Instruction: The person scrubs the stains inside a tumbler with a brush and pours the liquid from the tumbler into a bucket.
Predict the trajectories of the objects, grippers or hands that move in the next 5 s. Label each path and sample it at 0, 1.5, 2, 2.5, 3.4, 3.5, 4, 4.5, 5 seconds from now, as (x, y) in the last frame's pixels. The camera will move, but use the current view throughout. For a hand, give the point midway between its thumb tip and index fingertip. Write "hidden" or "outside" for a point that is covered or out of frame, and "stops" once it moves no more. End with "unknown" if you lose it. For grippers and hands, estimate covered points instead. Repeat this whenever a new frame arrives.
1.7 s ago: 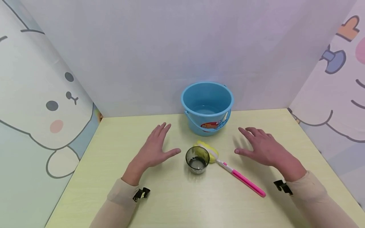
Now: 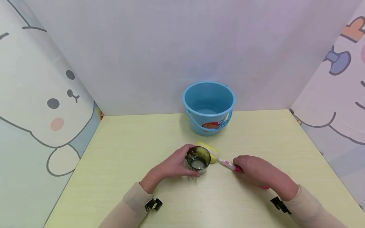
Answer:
yellow sponge brush with pink handle: (230, 167) (245, 143) (247, 136) (240, 134) (218, 136) (216, 136) (211, 137) (209, 137) (206, 136)
right hand: (240, 175) (257, 147) (261, 140) (254, 136) (228, 130) (225, 130) (215, 131) (215, 133) (212, 132)

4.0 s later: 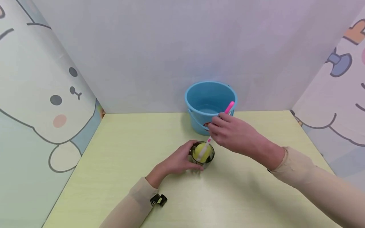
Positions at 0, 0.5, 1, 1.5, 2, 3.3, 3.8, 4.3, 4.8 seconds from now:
right hand: (216, 130) (217, 133) (214, 131) (215, 133) (215, 136) (216, 134) (217, 136) (217, 139) (215, 139)

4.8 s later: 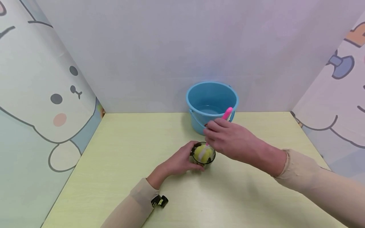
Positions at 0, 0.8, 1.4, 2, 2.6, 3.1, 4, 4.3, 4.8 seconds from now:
yellow sponge brush with pink handle: (212, 140) (213, 136) (218, 138) (217, 140) (215, 138) (215, 137) (221, 134) (223, 135) (223, 138)
right hand: (216, 139) (219, 134) (222, 139) (222, 142) (222, 140) (221, 136) (229, 136) (230, 137) (230, 142)

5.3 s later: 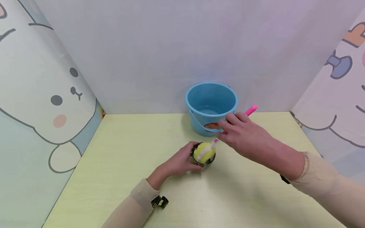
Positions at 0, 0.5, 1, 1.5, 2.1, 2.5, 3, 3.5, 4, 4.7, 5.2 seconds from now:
yellow sponge brush with pink handle: (219, 138) (217, 135) (220, 133) (225, 131) (230, 135) (228, 138) (222, 137) (219, 134) (223, 131) (232, 131) (234, 136)
right hand: (227, 141) (225, 139) (228, 136) (235, 135) (240, 139) (237, 141) (231, 141) (228, 137) (233, 133) (245, 136) (246, 139)

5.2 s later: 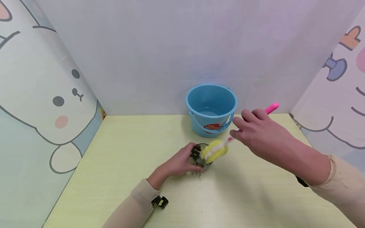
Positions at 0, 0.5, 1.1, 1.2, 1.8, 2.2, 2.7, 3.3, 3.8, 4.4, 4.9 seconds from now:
yellow sponge brush with pink handle: (233, 136) (226, 140) (220, 138) (220, 137) (228, 133) (235, 135) (240, 140) (241, 143) (245, 141) (251, 140) (258, 143)
right hand: (245, 139) (234, 143) (228, 139) (228, 138) (237, 136) (246, 139) (247, 143) (247, 147) (252, 146) (259, 145) (266, 147)

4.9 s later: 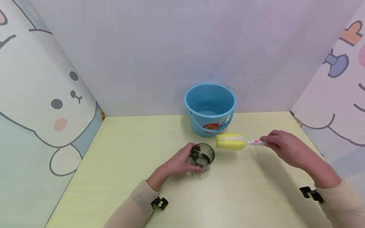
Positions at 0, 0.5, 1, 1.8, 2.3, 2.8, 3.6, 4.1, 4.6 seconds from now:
yellow sponge brush with pink handle: (258, 142) (261, 148) (261, 152) (260, 156) stops
right hand: (266, 146) (270, 151) (270, 154) (268, 158) (267, 160) (267, 160) (263, 150) (257, 129) (251, 110)

